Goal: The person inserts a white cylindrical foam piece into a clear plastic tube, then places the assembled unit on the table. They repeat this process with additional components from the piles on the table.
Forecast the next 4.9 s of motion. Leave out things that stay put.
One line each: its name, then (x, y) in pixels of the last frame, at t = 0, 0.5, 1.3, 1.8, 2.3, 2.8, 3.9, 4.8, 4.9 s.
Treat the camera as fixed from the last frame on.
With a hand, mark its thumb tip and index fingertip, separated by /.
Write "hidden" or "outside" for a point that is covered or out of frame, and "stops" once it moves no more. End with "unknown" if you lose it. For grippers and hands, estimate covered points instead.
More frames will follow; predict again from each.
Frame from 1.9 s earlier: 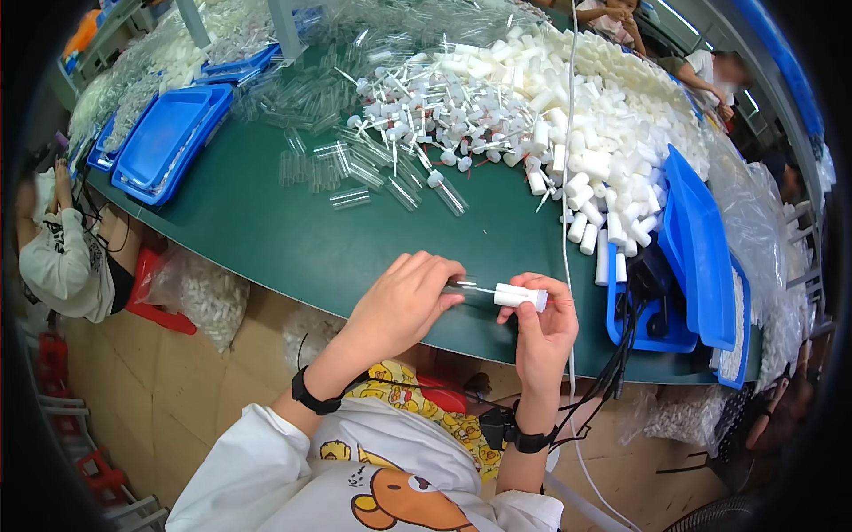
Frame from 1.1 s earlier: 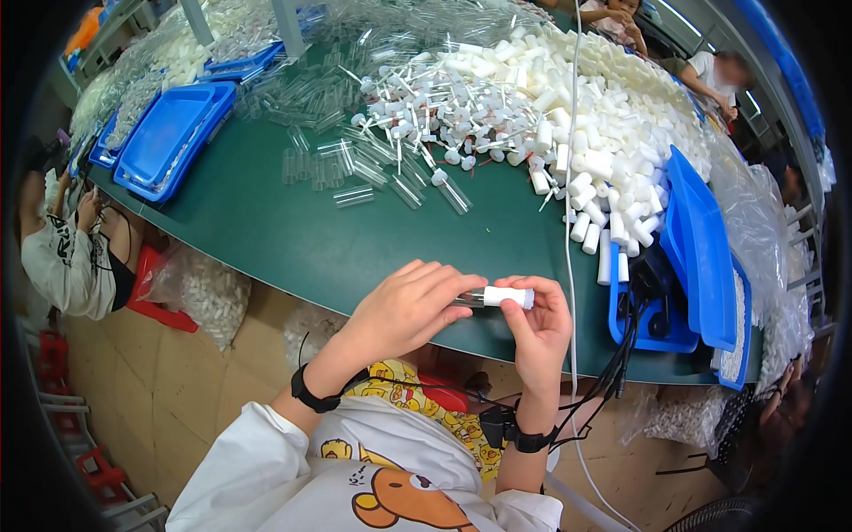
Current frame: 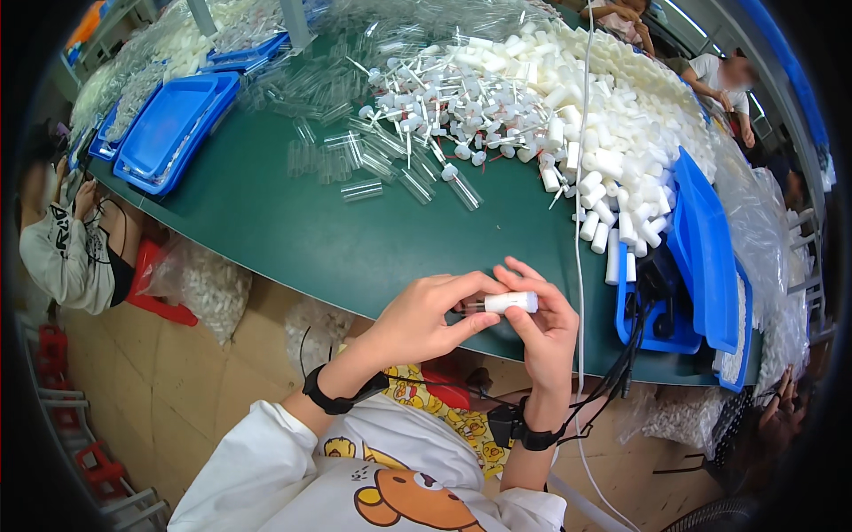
clear tube with white foam and cap: (502, 303) (505, 307) (507, 310) (511, 306) (505, 309) (504, 304) (486, 301) (484, 309) (484, 309)
left hand: (494, 321)/(499, 294) (505, 322)/(511, 293) (513, 324)/(521, 295) (508, 317)/(518, 279) (508, 326)/(522, 299) (506, 322)/(517, 290) (493, 319)/(496, 296) (488, 328)/(494, 304) (489, 328)/(492, 303)
right hand: (505, 308)/(510, 281) (530, 295)/(520, 291) (535, 296)/(522, 292) (531, 289)/(514, 282) (531, 299)/(512, 289) (535, 318)/(530, 282) (500, 320)/(510, 305) (500, 332)/(511, 316) (500, 332)/(510, 316)

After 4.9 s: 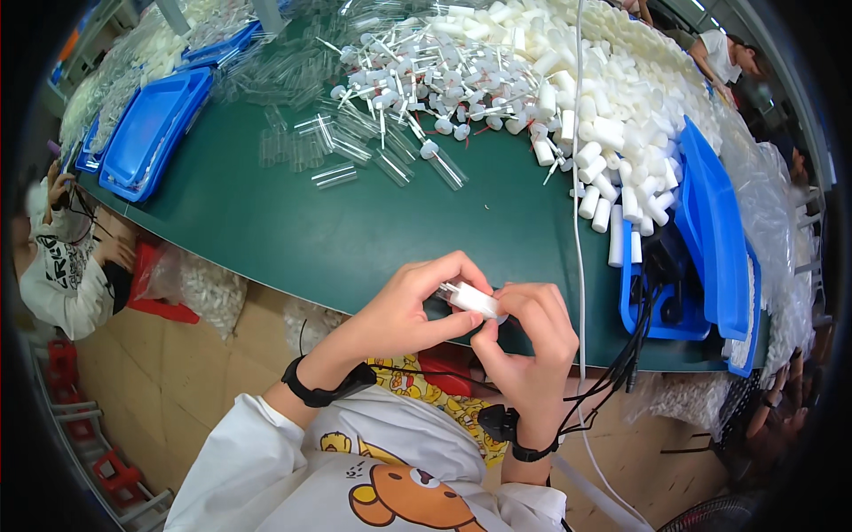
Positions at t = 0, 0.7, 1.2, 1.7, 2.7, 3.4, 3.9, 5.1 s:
clear tube with white foam and cap: (473, 299) (470, 300) (468, 302) (470, 303) (481, 307) (480, 308) (433, 386) (440, 372)
left hand: (478, 320)/(482, 292) (477, 322)/(480, 297) (472, 321)/(478, 296) (471, 323)/(482, 301) (478, 327)/(489, 298) (489, 331)/(490, 302) (442, 397)/(440, 407) (452, 380)/(449, 388)
right hand: (491, 324)/(501, 308) (488, 323)/(499, 309) (488, 324)/(498, 313) (491, 323)/(503, 311) (502, 330)/(516, 311) (505, 325)/(515, 308) (462, 393)/(479, 355) (408, 382)/(424, 357)

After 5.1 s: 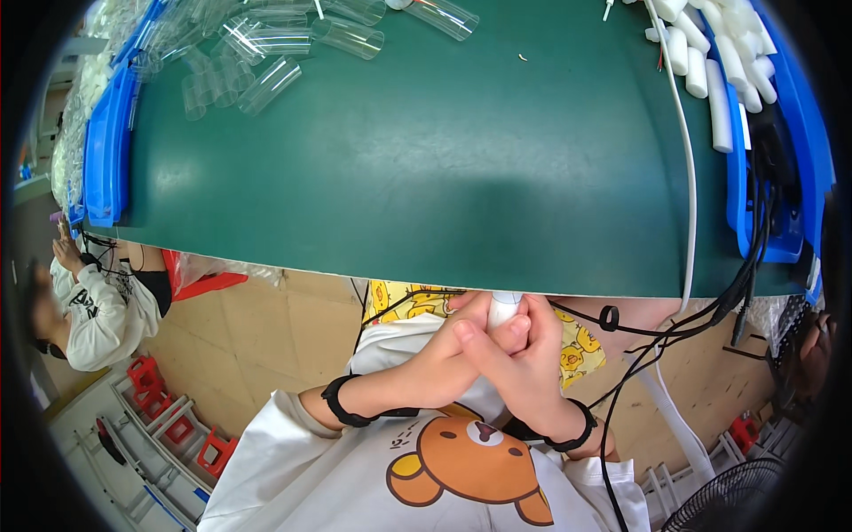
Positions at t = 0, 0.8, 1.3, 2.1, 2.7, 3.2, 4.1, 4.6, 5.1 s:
clear tube with white foam and cap: (502, 310) (497, 323) (500, 331) (515, 305) (509, 325) (489, 318) (502, 323) (499, 324) (498, 313)
left hand: (519, 323)/(516, 327) (510, 335)/(477, 364) (525, 344)/(505, 368) (536, 313)/(541, 316) (514, 346)/(520, 316) (499, 334)/(511, 311) (523, 327)/(528, 312) (526, 316)/(522, 327) (512, 312)/(507, 332)
right hand: (460, 330)/(478, 289) (453, 342)/(458, 316) (454, 347)/(470, 311) (470, 326)/(493, 294) (469, 366)/(500, 276) (465, 362)/(484, 284) (492, 351)/(488, 294) (465, 367)/(480, 297) (466, 345)/(472, 302)

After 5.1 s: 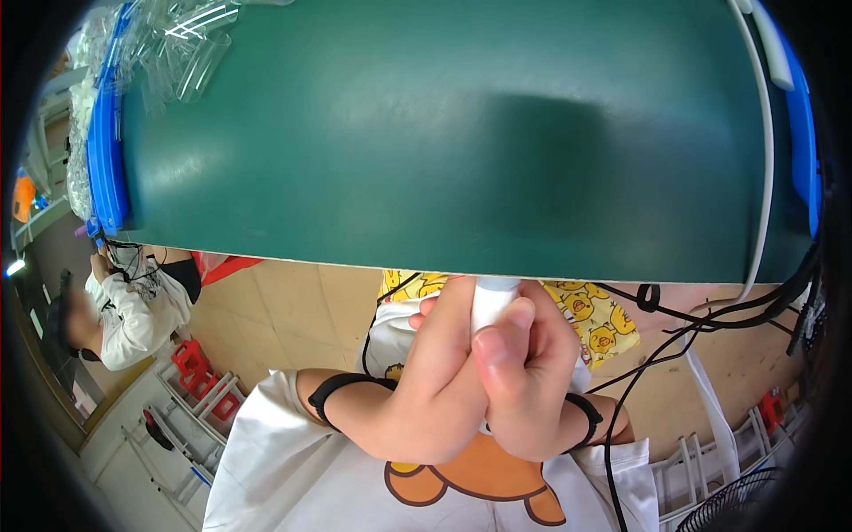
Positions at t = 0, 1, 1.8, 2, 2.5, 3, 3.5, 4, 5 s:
clear tube with white foam and cap: (493, 303) (484, 293) (476, 385) (460, 437) (433, 448) (423, 443) (433, 446) (440, 436) (429, 406)
left hand: (506, 305)/(503, 327) (516, 300)/(522, 310) (462, 411)/(509, 401) (414, 455)/(523, 442) (385, 394)/(429, 473) (384, 391)/(414, 460) (397, 399)/(441, 471) (391, 406)/(485, 458) (368, 451)/(470, 409)
right hand: (447, 345)/(465, 285) (481, 337)/(470, 270) (435, 426)/(513, 342) (439, 443)/(508, 407) (434, 452)/(461, 430) (439, 434)/(450, 437) (419, 448)/(442, 446) (431, 429)/(455, 406) (400, 508)/(463, 503)

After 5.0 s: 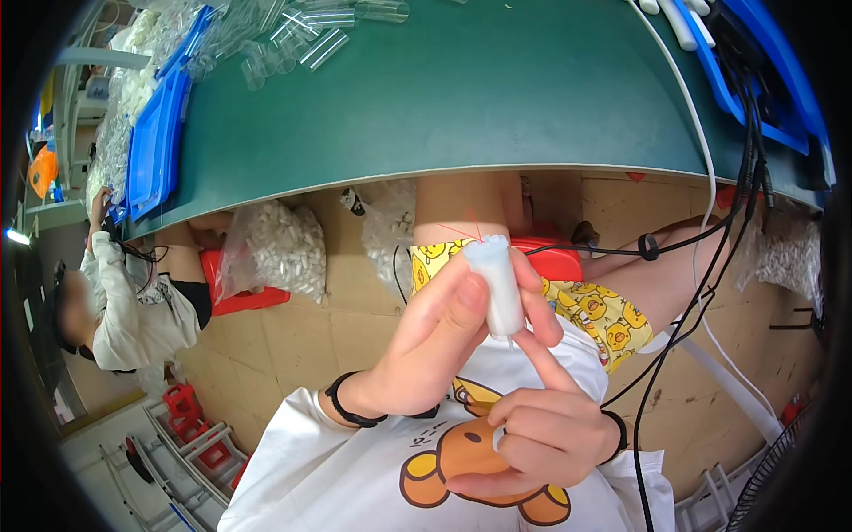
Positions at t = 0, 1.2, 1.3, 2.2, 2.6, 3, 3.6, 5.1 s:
clear tube with white foam and cap: (497, 286) (512, 279) (511, 276) (499, 263) (497, 270) (502, 279) (489, 261) hidden
left hand: (464, 272)/(532, 282) (496, 278)/(545, 278) (497, 276)/(542, 275) (510, 294)/(504, 233) (534, 306)/(513, 267) (556, 321)/(517, 270) (528, 290)/(505, 255) (391, 247)/(371, 239)
right hand: (449, 475)/(525, 451) (433, 456)/(520, 441) (434, 448)/(516, 437) (462, 412)/(529, 416) (453, 421)/(511, 424) (451, 424)/(509, 431) (448, 403)/(503, 410) (450, 353)/(474, 360)

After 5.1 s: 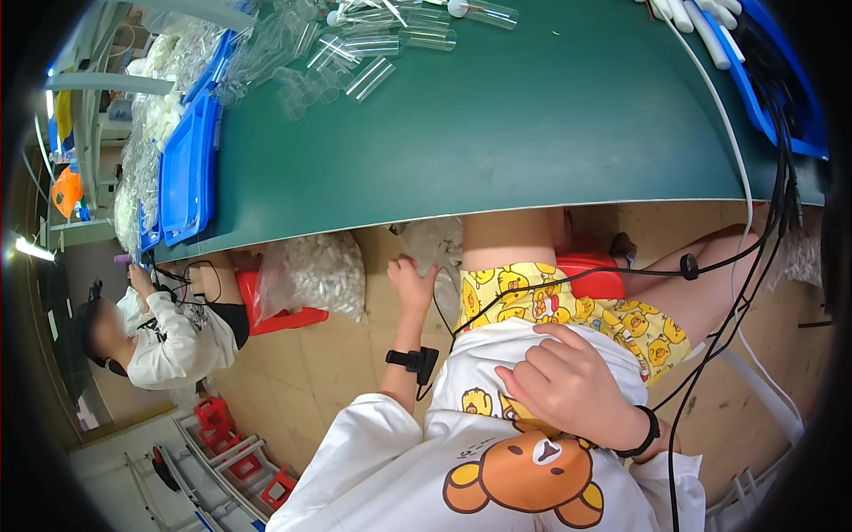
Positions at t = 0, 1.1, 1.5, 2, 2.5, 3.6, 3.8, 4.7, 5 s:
clear plastic bag of assembled tubes: (434, 249) (430, 273) (440, 267) (451, 270) stops
left hand: (434, 267)/(414, 260) (357, 297)/(367, 304) (384, 261)/(394, 284) (429, 169)/(418, 193) (395, 138)/(395, 171) (449, 146)/(433, 150) (504, 124)/(497, 131) (501, 118)/(501, 130) (500, 119)/(499, 130)

